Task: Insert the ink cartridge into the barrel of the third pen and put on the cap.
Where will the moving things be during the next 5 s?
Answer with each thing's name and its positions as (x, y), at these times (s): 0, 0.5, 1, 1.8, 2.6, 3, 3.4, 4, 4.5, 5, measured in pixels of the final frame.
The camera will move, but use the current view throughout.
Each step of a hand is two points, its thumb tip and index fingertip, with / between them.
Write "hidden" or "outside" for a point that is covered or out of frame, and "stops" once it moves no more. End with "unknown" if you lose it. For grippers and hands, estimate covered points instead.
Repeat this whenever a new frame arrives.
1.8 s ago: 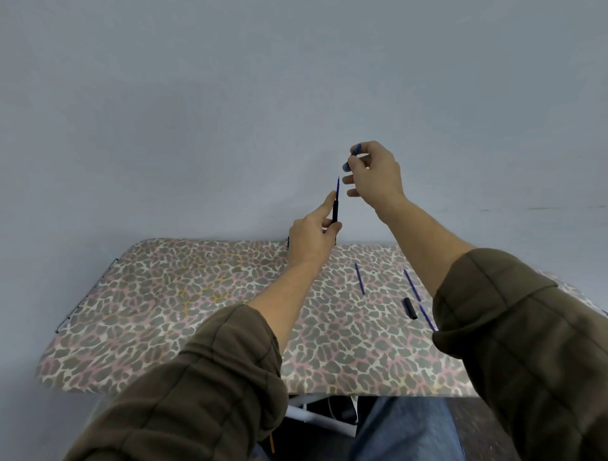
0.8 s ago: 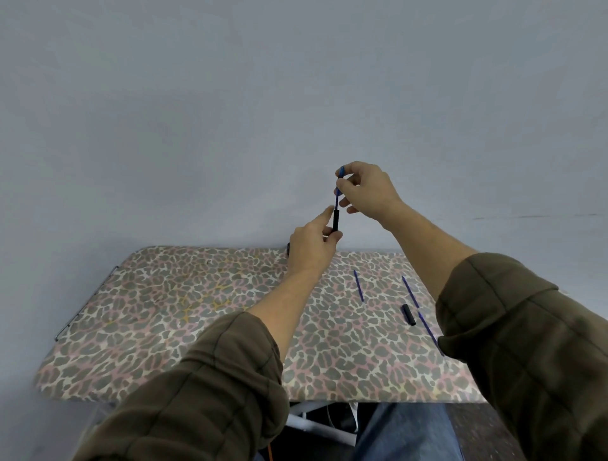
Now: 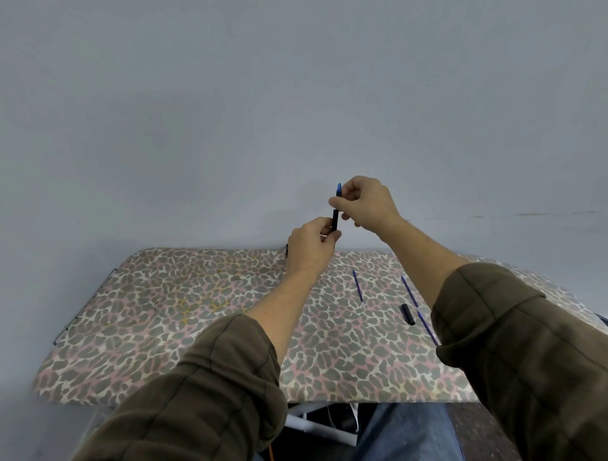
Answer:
right hand: (335, 202)/(341, 199) (325, 202)/(340, 204) (325, 192)/(335, 197) (328, 193)/(333, 198) stops

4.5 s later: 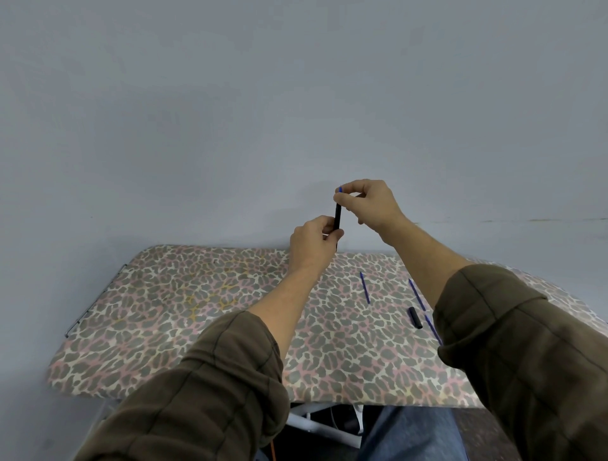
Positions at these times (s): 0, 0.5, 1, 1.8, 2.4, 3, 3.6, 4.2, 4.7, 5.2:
black pen barrel with blue ink cartridge: (337, 221) (339, 221) (341, 223) (344, 226) (370, 243) (371, 246) (358, 239) (351, 233) (340, 227) (341, 225)
blue pen tip section: (339, 193) (342, 194) (344, 196) (347, 201) (374, 219) (374, 222) (362, 215) hidden hidden hidden
black pen cap: (414, 317) (414, 317) (414, 317) (414, 317) (414, 317) (403, 285) (373, 192) (357, 200) (341, 202) (340, 200)
left hand: (338, 231)/(336, 226) (341, 232)/(339, 227) (343, 233)/(341, 227) (347, 238)/(345, 231) (373, 253)/(370, 246) (378, 255)/(369, 229) (362, 250)/(357, 218) (352, 243)/(349, 231) (342, 239)/(341, 240) (342, 235)/(343, 240)
right hand: (337, 194)/(336, 196) (339, 195)/(340, 197) (339, 198)/(345, 202) (362, 188)/(365, 204) (421, 298)/(424, 296) (403, 287)/(408, 284) (371, 191)/(367, 190) (356, 201)/(352, 200) (336, 225)/(343, 184) (343, 219)/(337, 185)

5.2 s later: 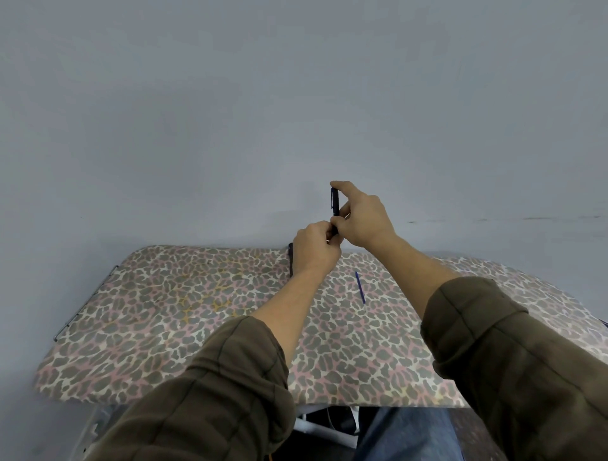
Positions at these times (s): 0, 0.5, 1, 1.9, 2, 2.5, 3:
black pen barrel with blue ink cartridge: (335, 224) (334, 223) (338, 218) (334, 241) (330, 252) (325, 266) (325, 266)
black pen cap: (334, 200) (335, 197) (336, 198) (333, 218) (327, 230) (321, 247) (321, 248)
left hand: (337, 235)/(338, 240) (325, 239)/(334, 242) (332, 237)/(338, 243) (300, 237)/(303, 247) (291, 239)/(297, 246) (280, 246)/(288, 248) (282, 246)/(288, 246)
right hand: (338, 219)/(332, 185) (342, 216)/(333, 183) (343, 216)/(332, 184) (339, 238)/(339, 240) (336, 245)/(336, 247) (329, 254)/(333, 256) (328, 256)/(332, 257)

